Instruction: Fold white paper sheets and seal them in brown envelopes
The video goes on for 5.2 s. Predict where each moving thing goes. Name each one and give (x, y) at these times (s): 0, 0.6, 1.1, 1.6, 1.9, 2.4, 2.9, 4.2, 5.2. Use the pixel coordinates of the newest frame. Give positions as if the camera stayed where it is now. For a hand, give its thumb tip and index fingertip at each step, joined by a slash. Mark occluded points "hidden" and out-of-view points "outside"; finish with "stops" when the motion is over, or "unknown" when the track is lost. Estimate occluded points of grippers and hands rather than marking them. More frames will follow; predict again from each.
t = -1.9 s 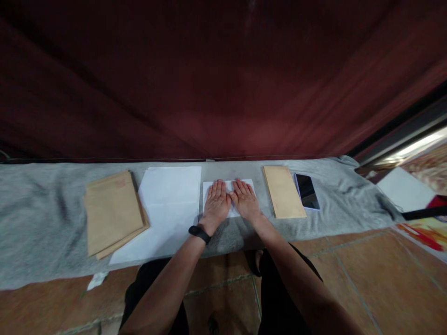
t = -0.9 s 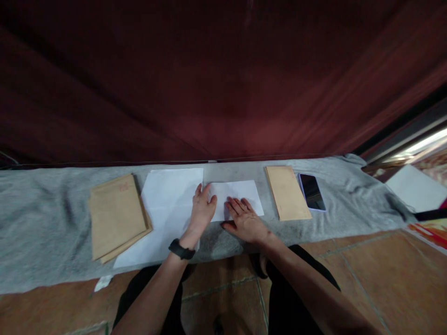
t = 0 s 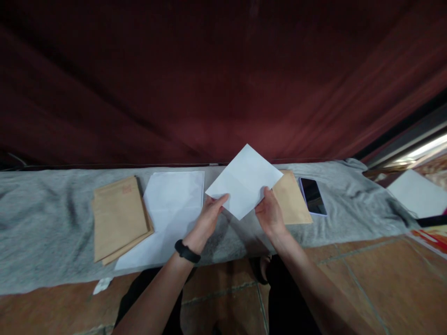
folded white paper sheet: (244, 181) (236, 202) stops
left hand: (226, 196)/(223, 188) (215, 200)/(208, 179) (216, 202)/(210, 181) (244, 213)/(239, 198) (239, 212)/(233, 196) (226, 205)/(220, 192) (240, 208)/(242, 194) (232, 218)/(234, 201) (226, 208)/(225, 194)
right hand: (266, 188)/(258, 184) (262, 197)/(263, 189) (236, 210)/(233, 198) (241, 211)/(235, 196) (241, 207)/(241, 194) (249, 201)/(253, 190) (237, 199)/(236, 189) (235, 212)/(234, 199) (240, 205)/(240, 192)

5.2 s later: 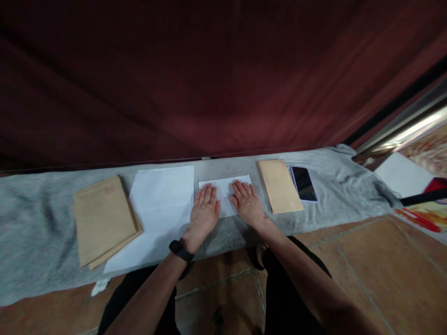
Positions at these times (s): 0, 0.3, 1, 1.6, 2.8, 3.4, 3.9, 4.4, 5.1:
folded white paper sheet: (227, 196) (227, 196) (227, 196) (228, 197) (228, 197) (220, 190) (221, 191) (219, 209) (223, 204)
left hand: (218, 202)/(216, 188) (225, 201)/(225, 187) (219, 194)/(210, 182) (219, 194)/(211, 182) (223, 208)/(221, 193) (191, 182)/(190, 172) (187, 173)/(207, 174) (206, 191)/(200, 175) (214, 187)/(214, 175)
right hand: (232, 198)/(231, 185) (229, 196)/(226, 185) (246, 187)/(249, 177) (251, 188)/(249, 190) (251, 188)/(250, 190) (249, 200)/(242, 195) (251, 208)/(244, 204) (225, 234)/(218, 232) (223, 234)/(216, 228)

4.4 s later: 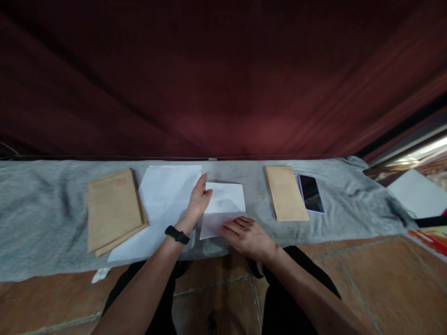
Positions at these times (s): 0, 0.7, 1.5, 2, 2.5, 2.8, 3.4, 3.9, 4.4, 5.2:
folded white paper sheet: (223, 210) (228, 206) (228, 207) (228, 206) (229, 204) (231, 206) (232, 203) (232, 201) stops
left hand: (213, 191)/(208, 176) (220, 188)/(221, 176) (227, 214)/(228, 199) (223, 238)/(233, 222) (217, 227)/(225, 225) (216, 224)/(217, 228) (214, 208)/(212, 212) (215, 203)/(212, 206) (215, 199)/(212, 202) (213, 198)/(212, 201)
right hand: (228, 236)/(221, 233) (226, 236)/(219, 229) (242, 240)/(230, 226) (250, 241)/(233, 223) (249, 231)/(236, 221) (249, 221)/(248, 227) (249, 211)/(252, 217) (248, 205)/(252, 211) (247, 200)/(251, 206) (248, 196)/(252, 202)

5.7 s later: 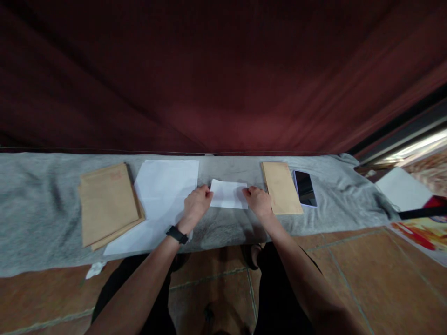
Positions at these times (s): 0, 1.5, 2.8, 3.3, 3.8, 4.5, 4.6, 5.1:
left hand: (210, 193)/(209, 195) (210, 194)/(208, 191) (226, 201)/(221, 186) (218, 198)/(213, 184) (223, 206)/(228, 193) (221, 202)/(217, 187) (220, 201)/(217, 185) (242, 220)/(243, 204)
right hand: (245, 190)/(250, 196) (223, 208)/(224, 193) (239, 200)/(243, 186) (243, 198)/(246, 184) (227, 215)/(227, 200) (239, 200)/(241, 187) (240, 199)/(242, 186) (244, 196)/(243, 185)

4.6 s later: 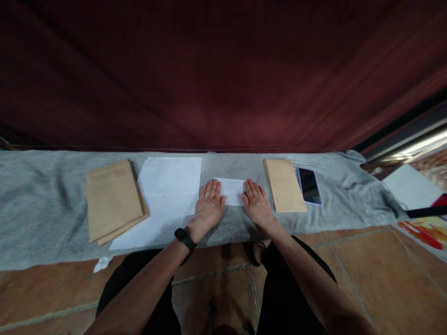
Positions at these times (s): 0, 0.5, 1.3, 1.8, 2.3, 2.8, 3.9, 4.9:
folded white paper sheet: (232, 192) (232, 192) (232, 192) (232, 192) (232, 192) (232, 192) (232, 191) (228, 178)
left hand: (223, 198)/(220, 183) (245, 217)/(246, 202) (228, 196)/(231, 183) (227, 193)/(227, 179) (220, 194)/(215, 179) (239, 213)/(241, 197) (238, 208)/(231, 190) (222, 184)/(228, 188)
right hand: (243, 196)/(245, 183) (247, 193)/(246, 182) (231, 206)/(229, 192) (232, 208)/(236, 191) (243, 199)/(249, 186) (235, 200)/(234, 188) (249, 191)/(249, 190) (244, 186)/(243, 182)

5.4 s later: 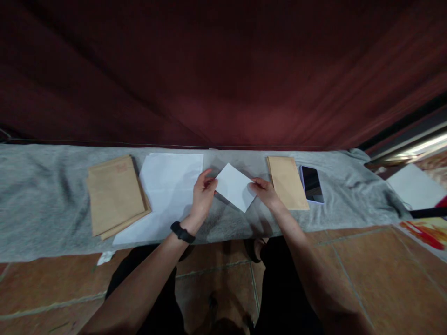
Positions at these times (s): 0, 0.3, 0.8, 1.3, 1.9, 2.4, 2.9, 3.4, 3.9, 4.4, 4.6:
left hand: (217, 182)/(215, 172) (218, 188)/(220, 179) (218, 194)/(221, 184) (218, 195)/(222, 185) (218, 197)/(223, 189) (225, 199)/(228, 192) (242, 209)/(234, 189) (234, 201)/(227, 184) (228, 198)/(223, 182) (230, 206)/(231, 190) (229, 208)/(231, 192)

